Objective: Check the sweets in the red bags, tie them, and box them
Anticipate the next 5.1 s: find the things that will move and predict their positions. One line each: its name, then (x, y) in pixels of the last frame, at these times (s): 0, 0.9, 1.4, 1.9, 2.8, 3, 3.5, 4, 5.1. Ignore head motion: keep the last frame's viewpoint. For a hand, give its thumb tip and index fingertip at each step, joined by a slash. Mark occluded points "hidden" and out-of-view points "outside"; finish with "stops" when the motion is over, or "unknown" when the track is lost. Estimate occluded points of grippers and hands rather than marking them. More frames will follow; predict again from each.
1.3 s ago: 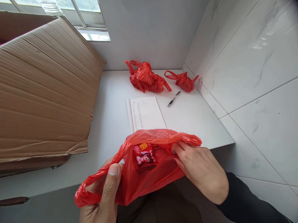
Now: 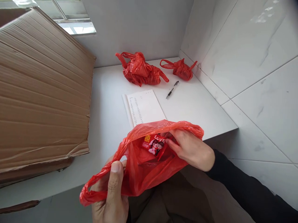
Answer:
red plastic bag of sweets: (147, 160) (154, 157) (155, 157) (153, 157) (147, 160) (146, 160) (147, 160) (150, 155) (155, 157)
red LOVE sweet packet: (154, 144) (157, 142) (157, 142) (157, 142) (157, 144) (153, 145) (147, 155) (148, 149) (148, 149)
red and gold sweet packet: hidden (175, 144) (175, 144) (175, 144) hidden hidden hidden (169, 142) (172, 146)
left hand: (118, 162)/(125, 164) (119, 159)/(123, 159) (119, 159)/(124, 159) (116, 160)/(123, 160) (120, 160)/(121, 158) (117, 163)/(118, 160) (116, 164)/(116, 163) (124, 163)/(124, 162) (124, 162)/(122, 158)

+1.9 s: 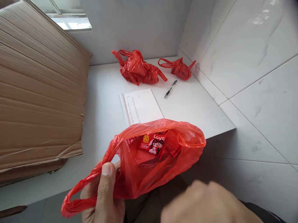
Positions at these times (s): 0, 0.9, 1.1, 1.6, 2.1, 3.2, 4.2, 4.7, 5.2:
red plastic bag of sweets: (149, 159) (143, 161) (142, 162) (142, 162) (147, 157) (151, 159) (149, 157) (147, 159) (144, 159)
red LOVE sweet packet: (153, 144) (154, 145) (149, 146) (143, 157) (144, 150) stops
red and gold sweet packet: (172, 146) hidden hidden hidden (167, 142) (169, 147) (166, 151) hidden hidden
left hand: (108, 163)/(117, 162) (113, 162)/(116, 160) (110, 165)/(112, 162) (109, 167)/(110, 165) (118, 166)/(119, 165) (117, 164)/(116, 160) (116, 160)/(114, 158) unknown
right hand: (162, 201)/outside (166, 144)/(165, 139) (161, 156)/(155, 155) (153, 165)/(149, 164) (171, 144)/(168, 130) (178, 135)/(170, 135) (175, 138)/(158, 134) (135, 139)/(134, 140) (160, 146)/(148, 148)

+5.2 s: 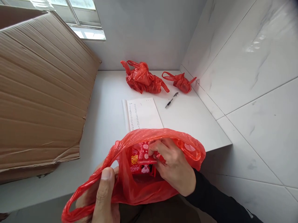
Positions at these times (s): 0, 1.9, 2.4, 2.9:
red plastic bag of sweets: (144, 168) (111, 131) (87, 137) (121, 137)
left hand: (109, 170)/(110, 170) (133, 110)/(140, 102) (88, 100)/(139, 132) (98, 91)/(132, 109)

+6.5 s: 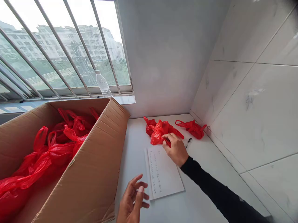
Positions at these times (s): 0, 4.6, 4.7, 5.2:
red plastic bag of sweets: (160, 133) (166, 217) (165, 217) (163, 215)
left hand: (141, 186)/(142, 176) (150, 214)/(138, 202) (149, 216)/(136, 202) (152, 219)/(138, 202)
right hand: (164, 143)/(161, 140) (172, 201)/(165, 200) (177, 201)/(174, 201) (179, 198)/(175, 199)

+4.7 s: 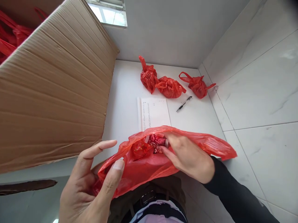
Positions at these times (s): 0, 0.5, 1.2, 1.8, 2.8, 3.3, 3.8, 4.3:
dark red sweet packet: hidden hidden (159, 147) (159, 144) (170, 137) hidden hidden hidden
left hand: (128, 160)/(112, 144) (132, 162)/(115, 144) (145, 164)/(131, 146) (131, 162)/(122, 147) (127, 171)/(129, 161) (129, 167)/(131, 159) (122, 164)/(125, 156) (122, 165)/(126, 157)
right hand: (163, 145)/(159, 145) (166, 143)/(161, 143) (167, 149)/(159, 138) (166, 143)/(158, 142) (168, 144)/(166, 141) (141, 151)/(136, 148) (157, 143)/(158, 154) (159, 144)/(155, 148)

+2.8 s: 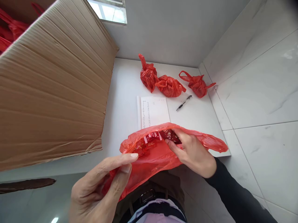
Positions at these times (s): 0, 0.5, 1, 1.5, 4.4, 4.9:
red plastic bag of sweets: (151, 155) (148, 157) (151, 159) (148, 160) (143, 178) (155, 177)
left hand: (126, 170)/(129, 159) (129, 165)/(131, 158) (121, 162)/(124, 154) (121, 163)/(126, 156) (194, 202)/(173, 194) unknown
right hand: (168, 142)/(166, 140) (141, 150)/(135, 147) (156, 141)/(157, 153) (159, 143)/(154, 147) unknown

